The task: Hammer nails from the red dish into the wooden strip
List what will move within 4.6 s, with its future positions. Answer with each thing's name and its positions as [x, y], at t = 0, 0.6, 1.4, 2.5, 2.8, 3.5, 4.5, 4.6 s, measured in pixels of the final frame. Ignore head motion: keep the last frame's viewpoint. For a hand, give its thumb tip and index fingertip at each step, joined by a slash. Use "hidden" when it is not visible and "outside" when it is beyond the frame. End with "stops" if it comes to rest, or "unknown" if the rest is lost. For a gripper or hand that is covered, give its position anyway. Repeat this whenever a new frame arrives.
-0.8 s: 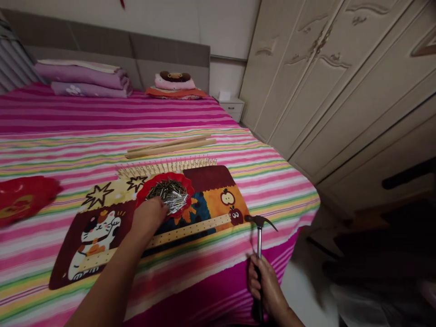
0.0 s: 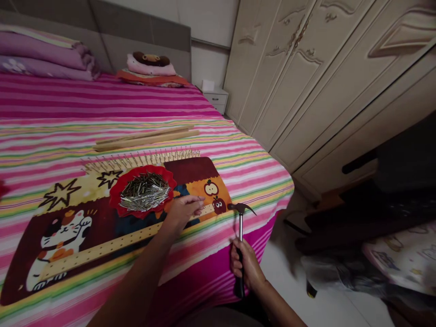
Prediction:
claw hammer with black grip: [240, 234] [240, 233] [235, 218] [243, 230] [240, 232] stops
steel nail: [202, 199] [207, 199] [211, 202] hidden hidden hidden hidden hidden
steel nail: hidden hidden hidden hidden hidden [164, 190] [203, 206] [205, 207]
left hand: [205, 201]/[204, 200] [210, 200]/[208, 202] [210, 203]/[211, 206] [161, 192]/[163, 192] [165, 191]/[166, 194] [169, 191]/[166, 190] [203, 205]/[204, 205] [202, 206]/[204, 207]
right hand: [234, 238]/[236, 247] [235, 238]/[237, 247] [238, 228]/[234, 215] [244, 237]/[245, 224] [242, 239]/[243, 227] stops

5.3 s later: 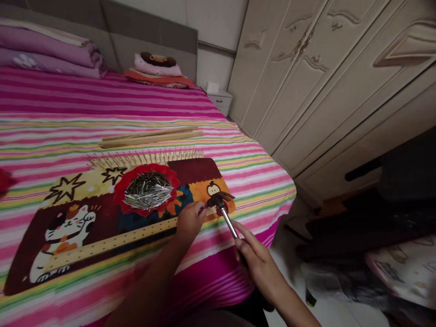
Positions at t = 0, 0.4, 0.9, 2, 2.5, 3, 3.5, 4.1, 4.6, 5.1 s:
claw hammer with black grip: [231, 227] [244, 229] [243, 228] [243, 230] [236, 225] [225, 229] [246, 227] stops
left hand: [204, 208]/[207, 211] [191, 201]/[194, 200] [169, 190]/[169, 193] [199, 206]/[200, 206] [199, 209]/[202, 211] [199, 211]/[201, 212] [178, 199]/[183, 197] [158, 192]/[159, 196] [159, 196]/[160, 200] [164, 195]/[161, 195]
right hand: [238, 238]/[232, 222] [244, 232]/[245, 222] [243, 233]/[244, 223] [244, 234]/[244, 223] [240, 236]/[237, 220] [232, 239]/[225, 222] [245, 229]/[246, 219] stops

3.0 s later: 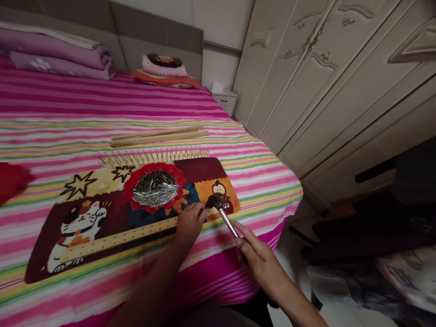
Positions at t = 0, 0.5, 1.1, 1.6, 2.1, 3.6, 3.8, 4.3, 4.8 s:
claw hammer with black grip: [230, 227] [251, 227] [250, 226] [249, 227] [249, 226] [249, 227] [249, 227] [248, 224] [226, 220]
steel nail: hidden hidden hidden hidden [166, 192] [198, 206] [199, 208] [201, 208] [202, 210]
left hand: [204, 209]/[206, 211] [183, 197]/[188, 195] [164, 190]/[165, 194] [166, 194]/[166, 197] [171, 192]/[167, 193] [202, 206]/[200, 206] [201, 207]/[200, 207] [200, 209]/[202, 211] [200, 210]/[202, 213]
right hand: [237, 238]/[230, 221] [250, 229]/[251, 218] [249, 229]/[250, 220] [248, 229]/[250, 220] [248, 230]/[250, 219] [249, 230]/[249, 220] [249, 230]/[248, 220] [249, 230]/[249, 217] [231, 236]/[225, 217]

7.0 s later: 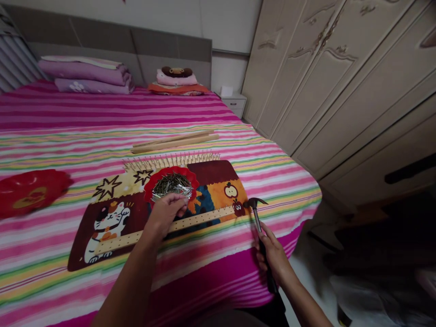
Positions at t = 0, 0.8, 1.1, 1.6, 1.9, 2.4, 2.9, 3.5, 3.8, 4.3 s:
claw hammer with black grip: [258, 227] [258, 228] [259, 226] [233, 223] [247, 217] [259, 226] stops
steel nail: [186, 198] [206, 210] [207, 212] [208, 212] hidden hidden hidden hidden hidden hidden
steel nail: hidden hidden hidden hidden hidden hidden hidden [188, 207] [189, 213] [199, 211]
left hand: [190, 200]/[187, 201] [208, 210]/[206, 210] [207, 212]/[208, 213] [207, 213]/[208, 214] [206, 214]/[209, 215] [178, 196]/[179, 198] [176, 195]/[178, 198] [188, 210]/[189, 206] [192, 214]/[190, 216] [201, 211]/[200, 211]
right hand: [258, 231]/[258, 221] [258, 232]/[258, 221] [260, 232]/[260, 220] [239, 236]/[232, 220] [251, 228]/[249, 213] [259, 230]/[258, 221] stops

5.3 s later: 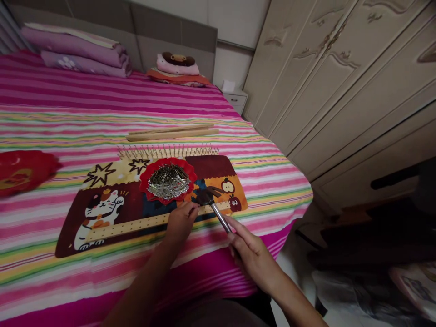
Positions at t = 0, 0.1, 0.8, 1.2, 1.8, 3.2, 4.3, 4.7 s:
claw hammer with black grip: [222, 221] [219, 220] [251, 222] [250, 223] [249, 223] [219, 221] [251, 223] [251, 222]
steel nail: hidden hidden hidden hidden [176, 196] [190, 210] hidden hidden
left hand: [196, 208]/[199, 211] [196, 208]/[197, 213] [175, 191]/[178, 190] [179, 188]/[179, 193] [181, 197]/[177, 196] [191, 209]/[191, 210] [176, 190]/[179, 191] [175, 189]/[176, 193]
right hand: [229, 233]/[221, 218] [227, 235]/[218, 219] [250, 226]/[251, 216] [249, 226]/[250, 217] [249, 227]/[249, 217] [227, 233]/[218, 217] [251, 228]/[251, 217] [251, 228]/[250, 218]

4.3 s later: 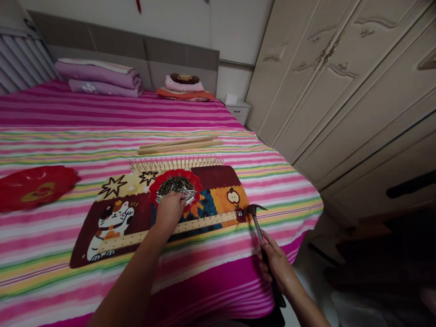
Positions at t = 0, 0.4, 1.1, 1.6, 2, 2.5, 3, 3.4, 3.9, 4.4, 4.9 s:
claw hammer with black grip: [260, 234] [259, 234] [258, 236] [258, 235] [257, 235] [258, 235] [258, 236] [250, 230] [215, 232] [255, 226] [257, 231]
left hand: [184, 200]/[186, 201] [183, 200]/[184, 203] [185, 224]/[185, 219] [187, 223]/[185, 220] [188, 220]/[187, 215] [190, 217]/[189, 214] [191, 218]/[191, 215] [193, 220]/[194, 220] [193, 221]/[194, 224] [192, 222]/[194, 219] [188, 195]/[188, 199]
right hand: [260, 240]/[259, 228] [259, 239]/[259, 229] [258, 240]/[257, 229] [258, 240]/[257, 229] [257, 240]/[256, 229] [258, 240]/[255, 230] [258, 240]/[255, 229] [253, 241]/[248, 227] [222, 243]/[212, 229] [256, 232]/[254, 221] [257, 235]/[256, 227]

